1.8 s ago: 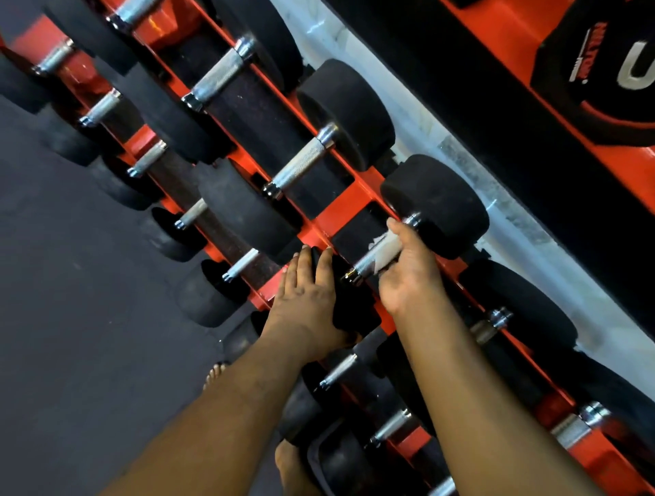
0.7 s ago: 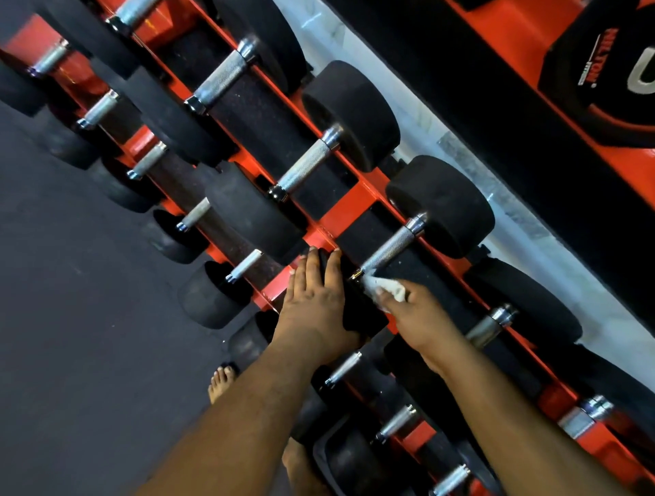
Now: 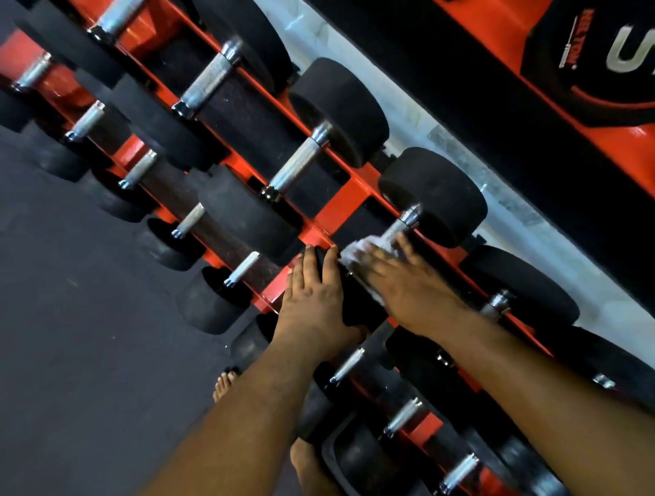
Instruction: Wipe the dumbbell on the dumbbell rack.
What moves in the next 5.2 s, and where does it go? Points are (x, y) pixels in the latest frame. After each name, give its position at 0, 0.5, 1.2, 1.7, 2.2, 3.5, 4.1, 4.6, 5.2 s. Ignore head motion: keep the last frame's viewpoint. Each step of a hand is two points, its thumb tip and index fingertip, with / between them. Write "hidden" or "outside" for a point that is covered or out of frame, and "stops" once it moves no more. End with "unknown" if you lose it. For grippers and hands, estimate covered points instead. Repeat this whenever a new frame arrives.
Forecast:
white wet wipe: (366, 256) (401, 272) (379, 233) (383, 275) (363, 263) hidden hidden hidden hidden
right hand: (381, 286)/(357, 255) (407, 288)/(394, 258) (375, 222)/(375, 224) (374, 271)/(370, 267) (383, 293)/(349, 272) unknown

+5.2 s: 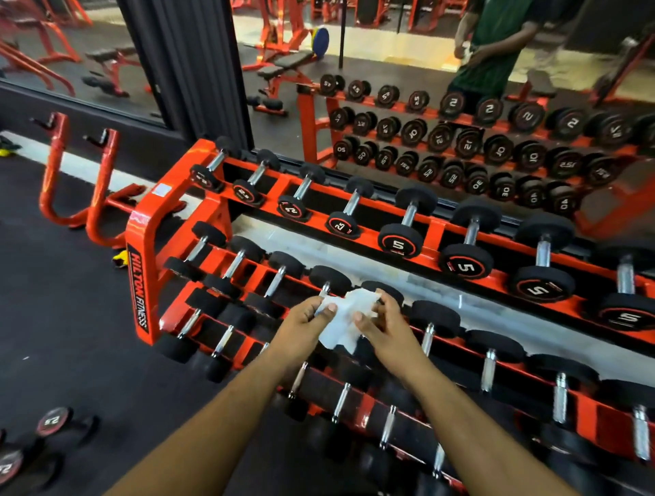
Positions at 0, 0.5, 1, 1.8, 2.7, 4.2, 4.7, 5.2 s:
white wet wipe: (346, 318) (319, 319) (375, 293) (379, 282) (336, 299) (327, 294) (346, 283) (377, 291)
left hand: (333, 304)/(341, 312) (314, 287)/(320, 299) (351, 268)/(366, 283) (357, 288)/(358, 281) (319, 282)/(328, 264) (322, 295)/(324, 280) (328, 284)/(331, 294) (370, 290)/(374, 293)
right hand: (357, 310)/(370, 290) (355, 322)/(362, 304) (376, 288)/(373, 283) (389, 288)/(382, 284) (397, 284)/(384, 285) (344, 271)/(337, 272) (353, 289)/(355, 284) (381, 288)/(376, 283)

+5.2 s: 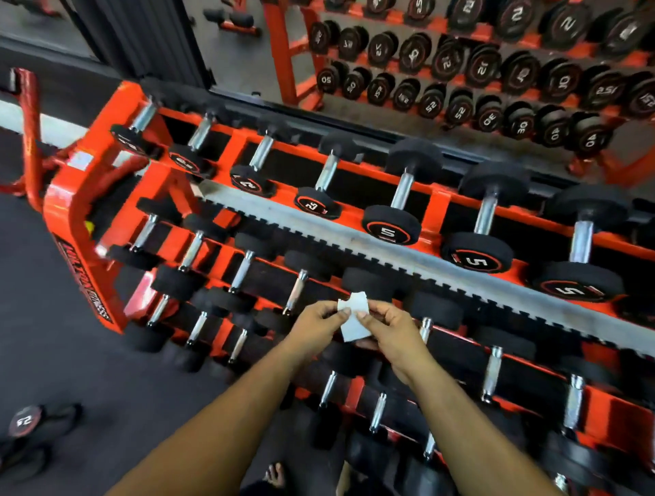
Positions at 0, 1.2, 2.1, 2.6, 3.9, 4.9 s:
left hand: (345, 314)/(351, 316) (359, 350)/(317, 323) stops
right hand: (359, 313)/(353, 304) (353, 302)/(351, 301) (345, 307)/(347, 307) (346, 323)/(346, 322) (354, 331)/(347, 321) (345, 334)/(342, 329)

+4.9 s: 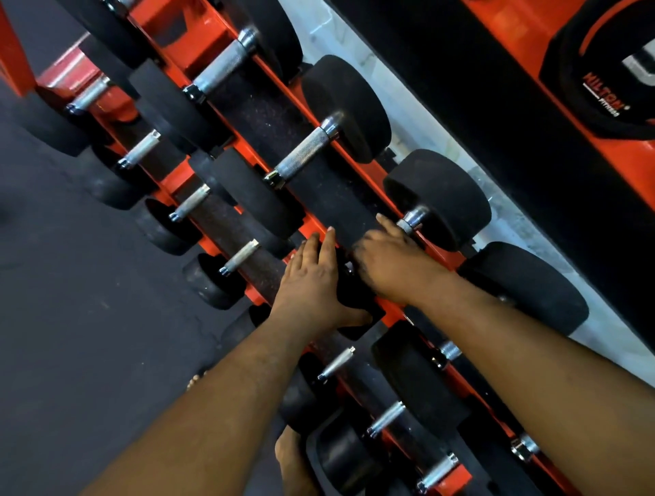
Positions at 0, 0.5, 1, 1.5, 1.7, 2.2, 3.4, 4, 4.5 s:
white wet wipe: (383, 234) (384, 234) (389, 229) (408, 281) (401, 235) (372, 256) (308, 154) hidden hidden
left hand: (370, 313)/(327, 221) (370, 314)/(327, 221) (370, 313)/(328, 222) (372, 314)/(329, 220) (371, 313)/(329, 220) (370, 312)/(327, 220) (296, 213)/(251, 140) (290, 215)/(226, 132) (292, 211)/(229, 126)
right hand: (354, 263)/(352, 252) (371, 270)/(369, 252) (400, 253)/(382, 222) (409, 277)/(402, 265) (407, 223)/(402, 213) (358, 257)/(357, 255) (333, 181)/(308, 148) (270, 169)/(279, 175) (291, 176)/(290, 165)

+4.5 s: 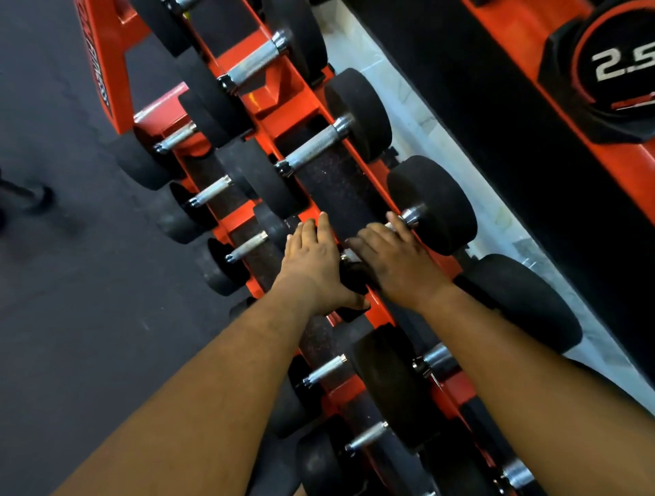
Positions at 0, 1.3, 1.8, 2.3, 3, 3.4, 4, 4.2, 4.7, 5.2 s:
white wet wipe: hidden (389, 232) (397, 233) (362, 251) (390, 228) (385, 236) (358, 250) (371, 272) (355, 251) (351, 241)
left hand: (368, 303)/(317, 209) (356, 306)/(330, 203) (357, 309)/(333, 203) stops
right hand: (367, 260)/(363, 245) (389, 225)/(386, 217) (401, 206)/(398, 212) (363, 217)/(356, 231) (389, 200)/(390, 206) (388, 205)/(382, 211) (349, 247)/(340, 247) (360, 276)/(350, 267) (378, 279)/(354, 244) (368, 272)/(356, 239)

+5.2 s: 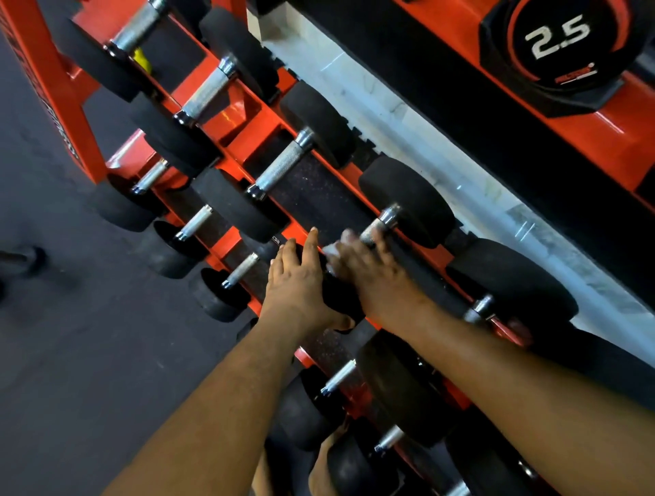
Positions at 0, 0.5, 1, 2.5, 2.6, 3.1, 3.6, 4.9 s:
white wet wipe: (335, 253) (329, 257) (350, 241) (360, 271) (354, 264) (256, 221) (246, 202) (270, 168)
left hand: (353, 323)/(310, 223) (352, 321)/(311, 224) (352, 321)/(311, 223) (348, 312)/(306, 230) (334, 292)/(297, 236) (236, 228)/(243, 201) (235, 214)/(234, 187) (266, 222)/(218, 156)
right hand: (357, 280)/(340, 248) (365, 271)/(352, 252) (362, 252)/(352, 234) (352, 260)/(347, 278) (357, 255)/(349, 254) (266, 220)/(269, 203) (274, 174)/(259, 166) (290, 183)/(268, 155)

